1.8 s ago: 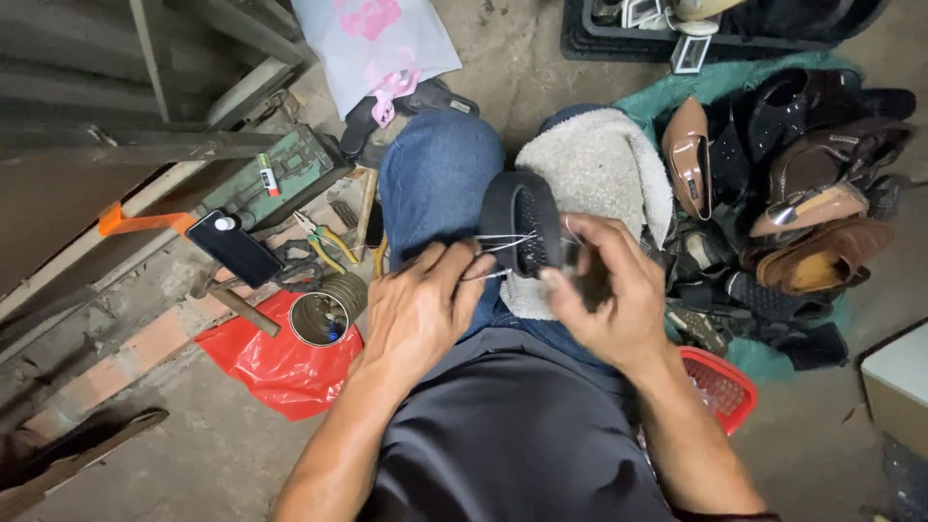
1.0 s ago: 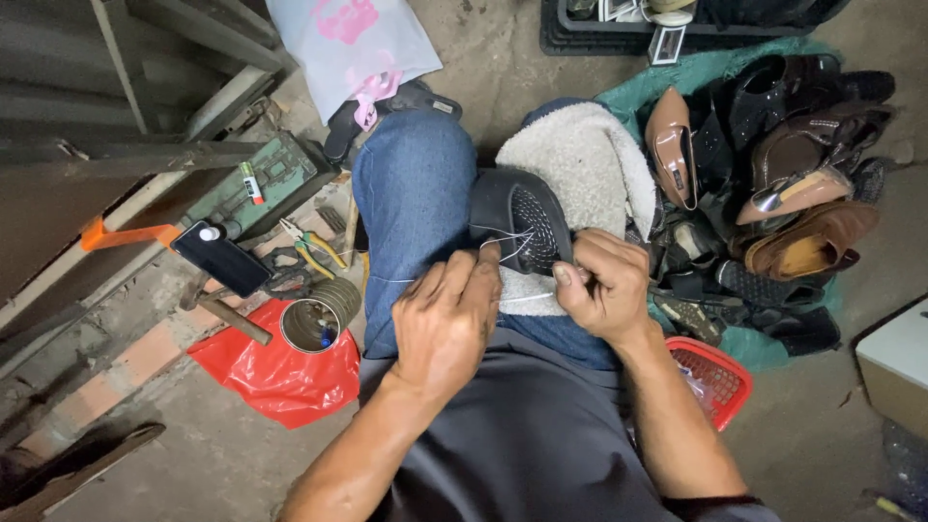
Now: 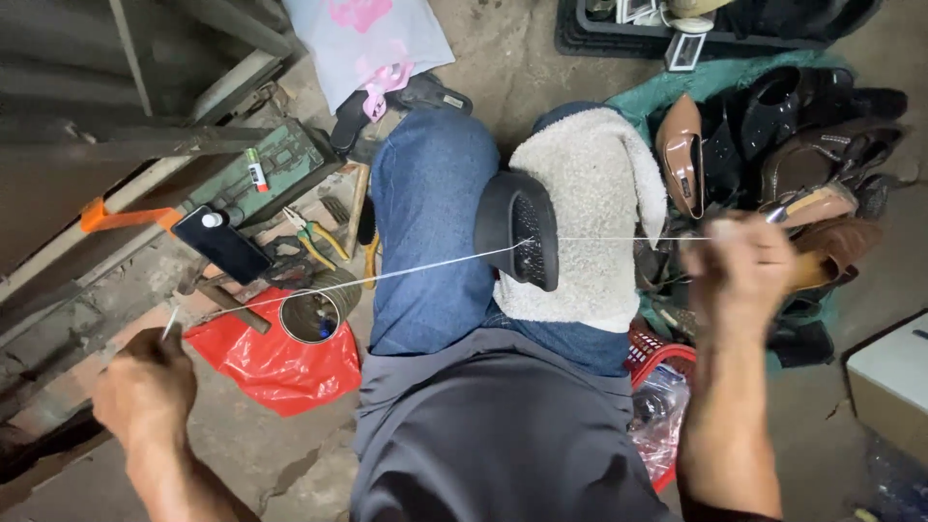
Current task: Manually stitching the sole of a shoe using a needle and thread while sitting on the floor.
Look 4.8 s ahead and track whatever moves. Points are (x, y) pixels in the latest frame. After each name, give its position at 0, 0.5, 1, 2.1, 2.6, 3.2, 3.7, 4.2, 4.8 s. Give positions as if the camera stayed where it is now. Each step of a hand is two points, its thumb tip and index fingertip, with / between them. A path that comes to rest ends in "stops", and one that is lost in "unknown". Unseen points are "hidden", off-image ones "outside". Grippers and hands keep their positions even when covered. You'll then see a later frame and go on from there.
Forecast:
black slide sandal: (518, 231) (518, 231) (529, 216) (572, 219) (573, 223) (574, 224) (572, 218) (565, 208) (523, 212)
stitching awl needle: (171, 322) (465, 297) (519, 305) (536, 259) (561, 279) (567, 279) (550, 257) hidden hidden
white thread: (464, 258) (483, 259) (452, 228) (554, 214) stops
left hand: (168, 334)/(165, 342) (473, 285)/(485, 272) (530, 290)/(550, 266) (520, 320)/(541, 259) (561, 303)/(586, 254) (556, 309)/(590, 250) (552, 277)/(579, 240) (529, 244)/(579, 219) (503, 237)/(495, 224)
right hand: (721, 226)/(739, 256) (544, 245)/(542, 224) (579, 285)/(591, 204) (643, 256)/(641, 275) (637, 261)/(633, 268) (635, 263)/(636, 270) (610, 265)/(624, 266) (578, 262)/(608, 254) (581, 265)/(573, 249)

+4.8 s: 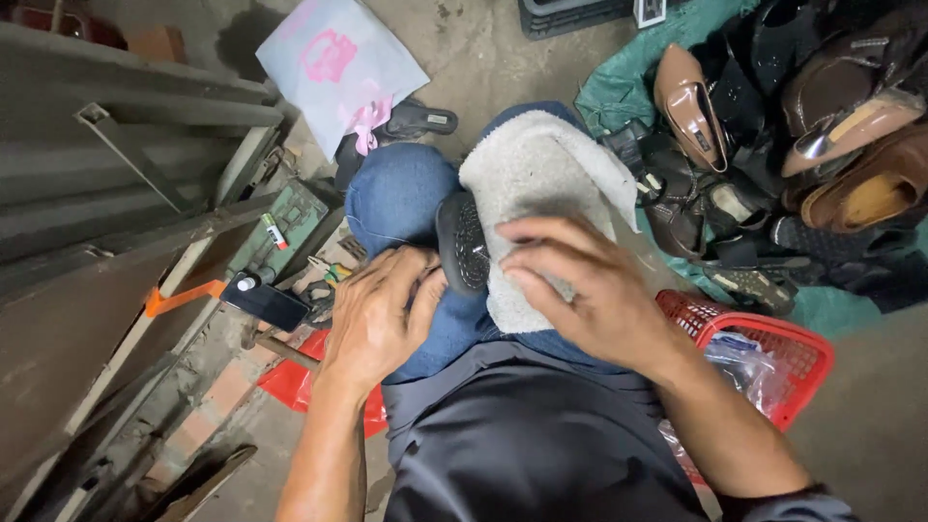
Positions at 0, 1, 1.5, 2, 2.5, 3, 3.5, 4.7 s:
black slide sandal: (463, 242) (460, 254) (456, 255) (464, 251) (509, 231) (493, 242) (476, 241) (454, 283)
stitching awl needle: hidden (420, 287) (394, 303) (436, 291) (324, 418) (269, 351) (461, 317) (321, 318)
white thread: (477, 249) (477, 264) (428, 274) (435, 272) (445, 321) (461, 270) (491, 266) (486, 280)
left hand: (444, 275)/(432, 266) (447, 294)/(392, 296) (413, 298)/(405, 314) (446, 281)/(450, 278) (350, 430)/(327, 437) (293, 330)/(267, 321) (447, 300)/(475, 274) (380, 289)/(383, 274)
right hand: (521, 282)/(509, 269) (501, 269)/(487, 235) (535, 301)/(513, 311) (470, 305)/(487, 231) (547, 266)/(554, 247) (527, 282)/(544, 266) (604, 192)/(625, 204) (578, 313)/(575, 259)

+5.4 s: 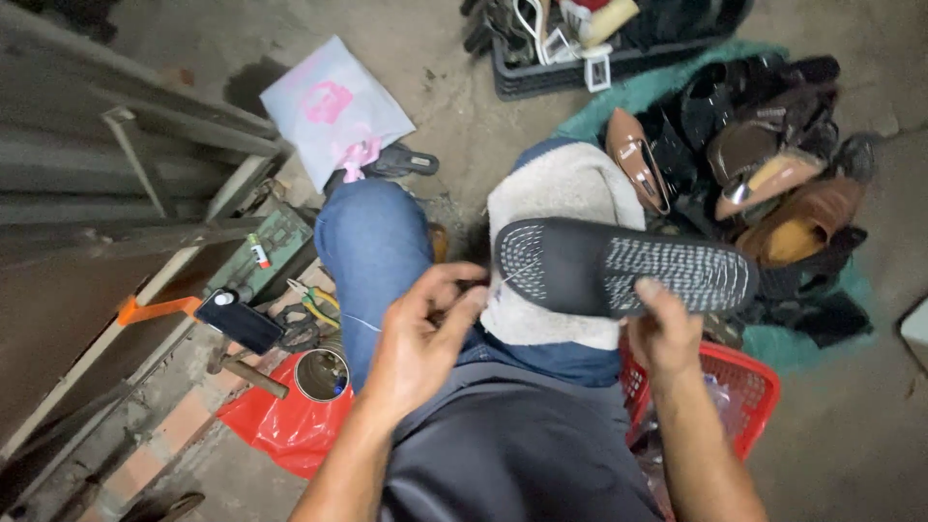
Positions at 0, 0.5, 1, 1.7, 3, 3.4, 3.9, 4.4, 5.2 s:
black slide sandal: (621, 270) (643, 277) (629, 270) (634, 272) (472, 406) (477, 346) (489, 278) (488, 256) (495, 262)
stitching awl needle: (452, 300) (542, 282) (540, 290) (535, 275) hidden hidden hidden hidden (339, 265)
white thread: (493, 276) (493, 276) (493, 276) (493, 276) (530, 310) (503, 287) (518, 220) (511, 203) (406, 262)
left hand: (479, 301)/(481, 276) (518, 316)/(530, 291) (545, 312)/(568, 272) (533, 303)/(556, 259) (436, 353)/(441, 353) (442, 279)/(454, 300) (463, 215)/(463, 236) (467, 209)/(463, 220) (352, 264)/(323, 273)
right hand: (645, 276)/(636, 265) (678, 286)/(663, 297) (663, 278)/(653, 293) (665, 284)/(656, 282) (667, 282)/(696, 245) (518, 310)/(502, 286) (545, 257)/(532, 252) (522, 229)/(496, 175) (506, 232)/(471, 189)

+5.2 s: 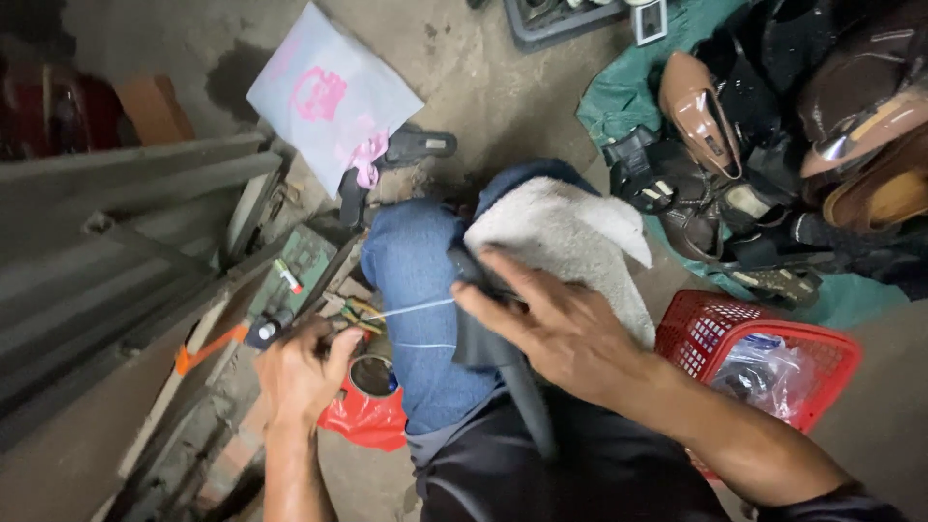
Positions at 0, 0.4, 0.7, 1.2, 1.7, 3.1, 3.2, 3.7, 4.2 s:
black slide sandal: (502, 345) (503, 335) (503, 335) (498, 333) (533, 368) (488, 362) (478, 355) (442, 354) (442, 354)
stitching awl needle: (345, 331) (369, 316) (375, 313) (391, 330) (412, 320) (157, 519) (160, 500) (366, 359) hidden
white thread: (413, 307) (432, 298) (430, 285) (436, 304) (453, 289) (331, 337) (334, 338) (403, 311) (554, 347)
left hand: (357, 331)/(332, 339) (381, 317)/(357, 333) (395, 317)/(381, 337) (406, 332)/(410, 332) (419, 321)/(411, 328) (176, 488)/(177, 500) (191, 483)/(181, 498) (377, 358)/(357, 336) (383, 345)/(369, 334)
right hand: (509, 314)/(461, 285) (562, 372)/(564, 370) (620, 378)/(628, 404) (566, 372)/(516, 387) (531, 422)/(559, 355) (546, 392)/(491, 365) (534, 397)/(477, 355) (593, 300)/(606, 301) (670, 346)/(645, 363)

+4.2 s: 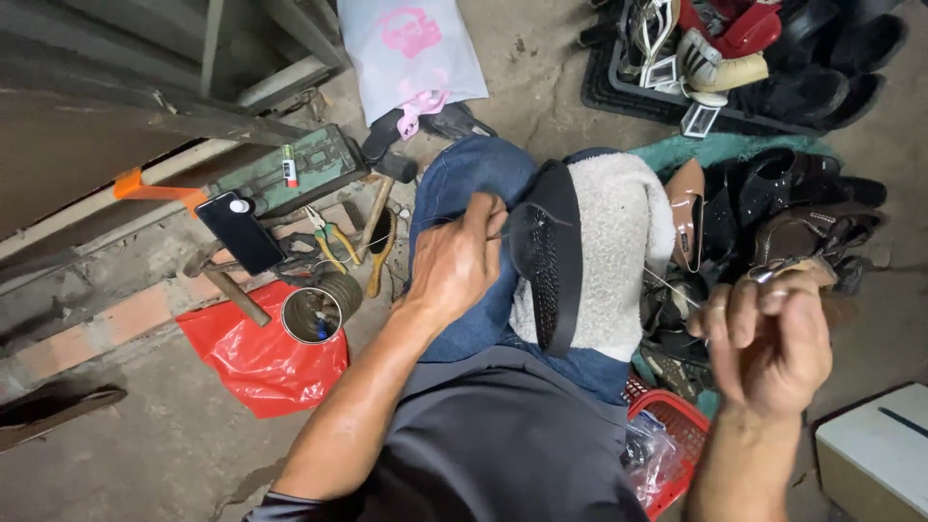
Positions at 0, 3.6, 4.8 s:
black slide sandal: (548, 255) (605, 249) (564, 265)
white thread: (670, 287) hidden (462, 207)
right hand: (801, 301)/(773, 309) (617, 296)/(625, 264) (674, 286)/(712, 259)

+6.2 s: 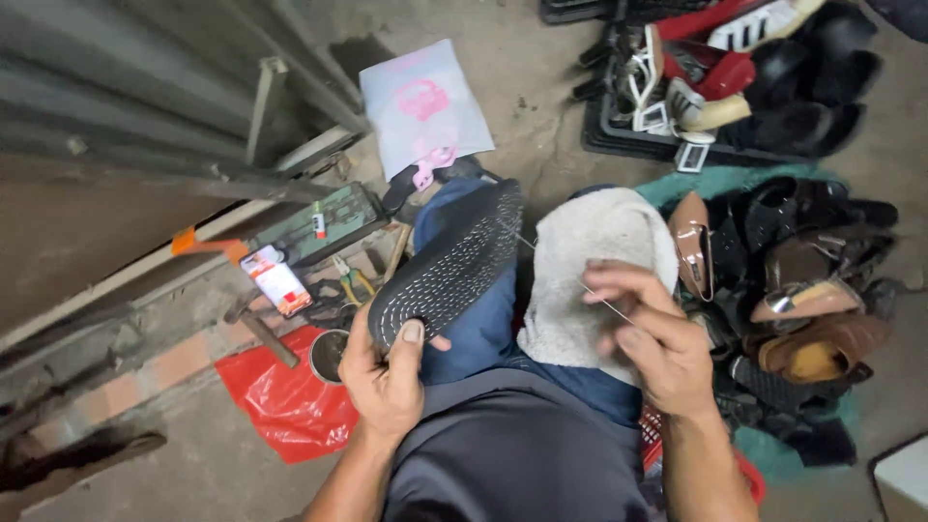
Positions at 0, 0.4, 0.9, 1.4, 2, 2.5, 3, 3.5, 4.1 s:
black slide sandal: (450, 268) (608, 311) (645, 335) (685, 335) (695, 311) (692, 308) (691, 312) (663, 368) (653, 359)
stitching awl needle: hidden hidden (504, 277) (556, 309) (622, 316) (629, 299) (626, 302) (600, 312) hidden
white thread: (592, 293) (509, 268) stops
left hand: (411, 329)/(406, 291) (630, 415)/(617, 340) (488, 320)/(496, 286) (523, 338)/(539, 315) (596, 336)/(618, 323) (616, 314)/(633, 301) (616, 317)/(627, 299) (570, 323)/(602, 321) (586, 314)/(583, 337)
right hand: (615, 330)/(601, 350) (591, 366)/(644, 305) (609, 379)/(704, 335) (665, 382)/(760, 307) (757, 323)/(737, 280) (753, 315)/(732, 274) (752, 319)/(731, 278) (657, 391)/(658, 358) (649, 378)/(673, 322)

